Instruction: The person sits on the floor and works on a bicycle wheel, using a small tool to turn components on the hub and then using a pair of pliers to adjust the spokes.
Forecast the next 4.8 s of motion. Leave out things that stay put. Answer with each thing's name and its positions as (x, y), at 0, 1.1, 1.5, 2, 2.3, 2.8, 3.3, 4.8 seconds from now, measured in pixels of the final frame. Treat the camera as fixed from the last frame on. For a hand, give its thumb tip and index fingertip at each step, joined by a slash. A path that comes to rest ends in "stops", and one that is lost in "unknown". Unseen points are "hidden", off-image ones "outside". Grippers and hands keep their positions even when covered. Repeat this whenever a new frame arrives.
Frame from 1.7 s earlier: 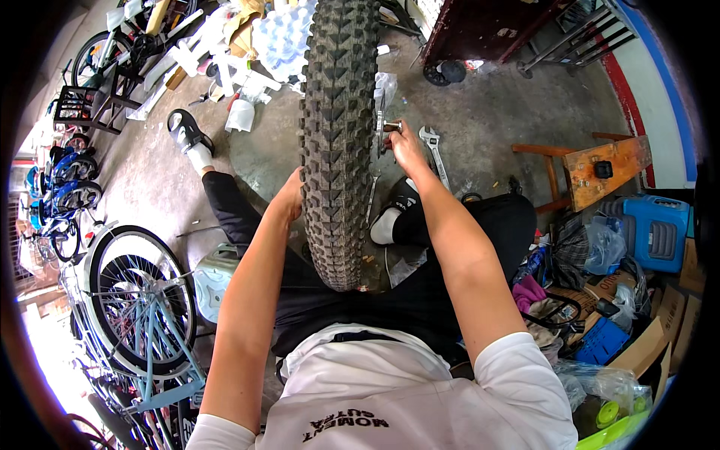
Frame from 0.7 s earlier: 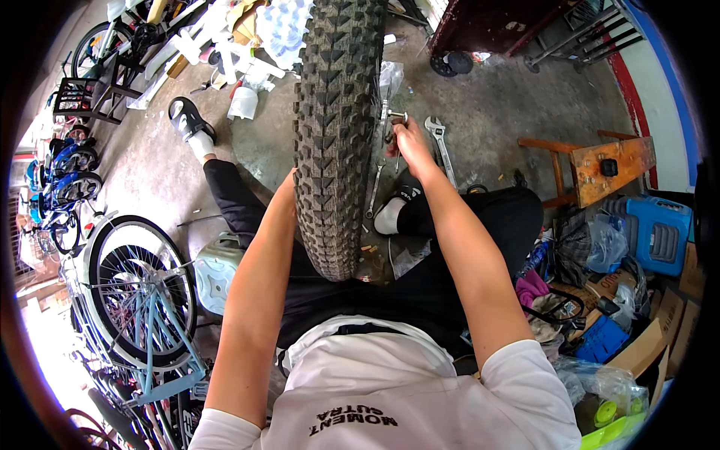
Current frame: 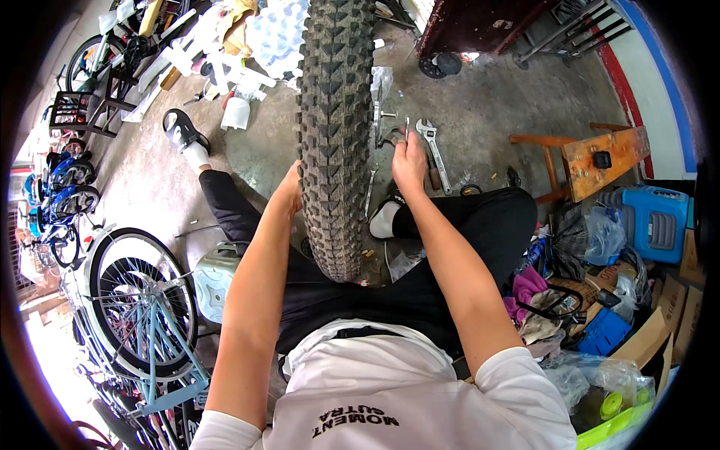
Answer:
bicycle wheel with knobby tire: (336, 126) (357, 125) (361, 120) (350, 119) (338, 121) (325, 120) (305, 120) (328, 118)
small silver wrench: (407, 129) (399, 128) (401, 128) (399, 130) (398, 140) (392, 101) (383, 120) (398, 153)
left hand: (314, 157)/(326, 157) (321, 173)/(323, 156) (324, 169)/(329, 164) (330, 160)/(334, 155) (325, 163)/(333, 161) (322, 178)/(325, 171) (312, 181)/(312, 174) (312, 164)/(320, 160)
right hand: (401, 140)/(403, 131) (395, 142)/(402, 125) (394, 142)/(400, 126) (394, 140)/(403, 122) (389, 153)/(394, 138) (391, 86)/(385, 74) (381, 101)/(375, 105) (405, 156)/(400, 182)

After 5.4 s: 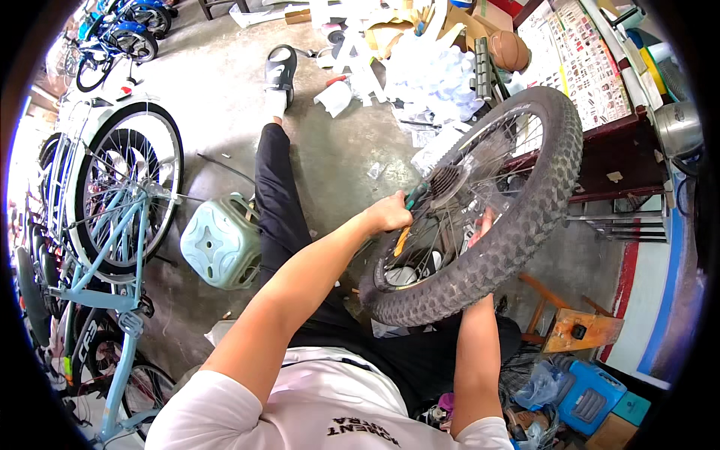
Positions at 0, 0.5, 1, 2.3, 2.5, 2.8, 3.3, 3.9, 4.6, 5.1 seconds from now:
bicycle wheel with knobby tire: (472, 205) (474, 210) (438, 186) (422, 170) (421, 168) (421, 166) (421, 165) (415, 164) (404, 156) (408, 157)
green-handled pliers: (414, 198) (413, 198) hidden hidden hidden hidden hidden hidden (389, 187) (390, 191)
small silver wrench: (472, 231) (471, 232) (478, 204) (482, 205) (484, 204) (478, 200) (481, 201) (484, 208) stops
left hand: (405, 222)/(399, 202) (405, 223)/(399, 204) (394, 212)/(396, 197) (389, 209)/(395, 200) (391, 209)/(396, 199) (395, 206)/(398, 197) (399, 206)/(401, 195) (393, 203)/(393, 192) (374, 205)/(380, 195) (374, 200)/(375, 195)
right hand: (496, 227)/(483, 226) (489, 216)/(476, 218) (471, 203)/(461, 212) (472, 200)/(462, 207) (477, 202)/(465, 206) (470, 198)/(458, 206) (476, 199)/(461, 208) (474, 208)/(468, 200) (467, 204)/(464, 197) (471, 200)/(459, 200)

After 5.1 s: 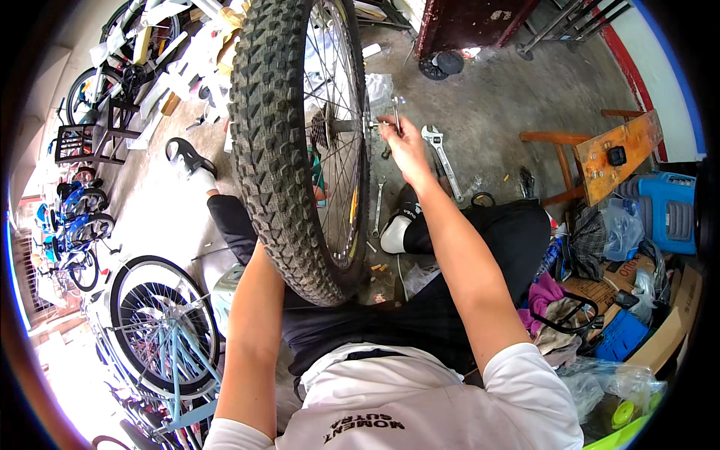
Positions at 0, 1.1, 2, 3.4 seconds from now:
bicycle wheel with knobby tire: (304, 135) (296, 134) (287, 135) (295, 141)
green-handled pliers: (316, 173) hidden (299, 174) hidden
small silver wrench: (398, 118) (380, 103) (369, 111) (382, 104)
left hand: (308, 192)/(309, 186) (296, 183)/(305, 179) (301, 200)/(305, 181) (305, 187)/(306, 182)
right hand: (380, 118)/(375, 126) (377, 110)/(375, 126) (367, 111)/(373, 129) (374, 110)/(373, 112)

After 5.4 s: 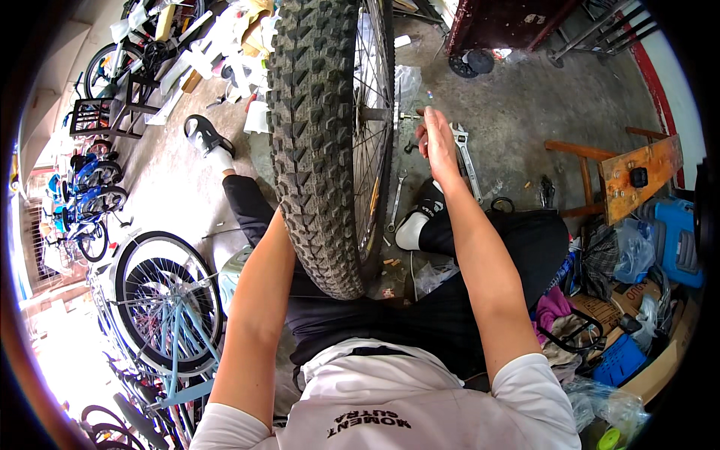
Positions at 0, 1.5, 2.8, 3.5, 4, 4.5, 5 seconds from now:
green-handled pliers: hidden (341, 161) (332, 158) (331, 155) (334, 154) (337, 157) (326, 153)
right hand: (432, 108)/(419, 116) (407, 112)/(407, 129) (403, 114)/(410, 115) (401, 123)/(415, 125) (407, 114)/(412, 126) (403, 123)/(415, 119) (406, 111)/(414, 127)

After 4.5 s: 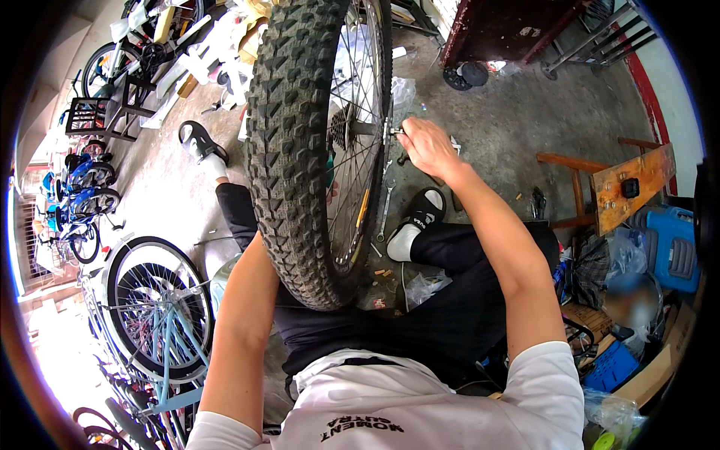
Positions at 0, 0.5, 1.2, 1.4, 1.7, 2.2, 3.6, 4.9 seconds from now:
bicycle wheel with knobby tire: (319, 137) (322, 140) (269, 126) (256, 129) (261, 143) (340, 143) (362, 141) (322, 143)
green-handled pliers: (331, 169) (321, 164) (306, 158) (307, 162) (308, 167) hidden (328, 179) hidden
small silver wrench: (401, 132) (402, 135) (383, 177) (400, 173) (400, 172) (411, 159) (409, 154) (393, 144)
left hand: (325, 192)/(331, 177) (319, 186)/(328, 171) (305, 195)/(316, 177) (310, 188)/(315, 172) (308, 199)/(312, 171) (329, 209)/(335, 191) (341, 189)/(334, 175) (332, 204)/(336, 190)
right hand: (398, 136)/(409, 132) (401, 124)/(409, 141) (382, 183)/(393, 185) (383, 183)/(396, 182) (392, 177)/(402, 175) (409, 168)/(415, 146) (402, 159)/(410, 142) (398, 126)/(391, 133)

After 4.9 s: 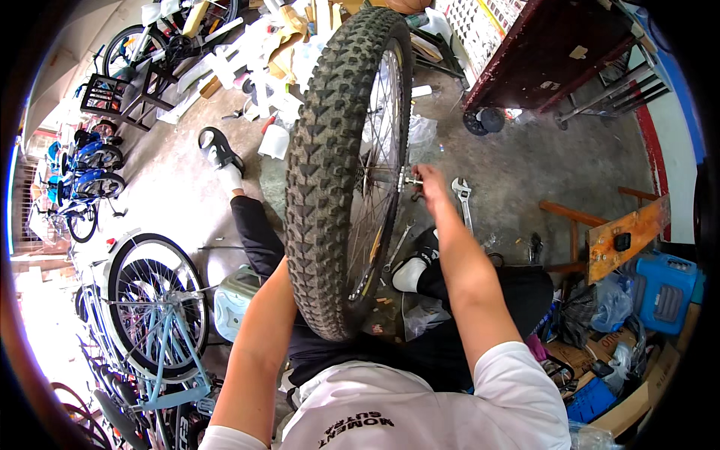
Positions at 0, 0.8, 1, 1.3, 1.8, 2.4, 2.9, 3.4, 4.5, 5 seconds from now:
bicycle wheel with knobby tire: (349, 172) (358, 163) (349, 165) (338, 173) (335, 168) (336, 174) (330, 169) (332, 173) (331, 178) (319, 177)
small silver wrench: (412, 180) (409, 196) (418, 155) (422, 150) (407, 199) (424, 149) (411, 194) (421, 152) (422, 147) (427, 204)
left hand: (352, 233)/(355, 219) (355, 211)/(361, 197) (351, 216)/(356, 202) (343, 228)/(349, 212) (341, 229)/(345, 211) (341, 232)/(346, 213) (342, 225)/(345, 210) (339, 227)/(344, 213) (343, 228)/(352, 214) (328, 231)/(335, 215)
right hand: (419, 164)/(412, 169) (412, 208)/(408, 193) (419, 149)/(419, 137) (424, 117)/(423, 118) (407, 217)/(415, 203) (431, 111)/(429, 102) (413, 212)/(406, 213) (432, 120)/(432, 112) (431, 112)/(429, 120) (435, 176)/(432, 177)

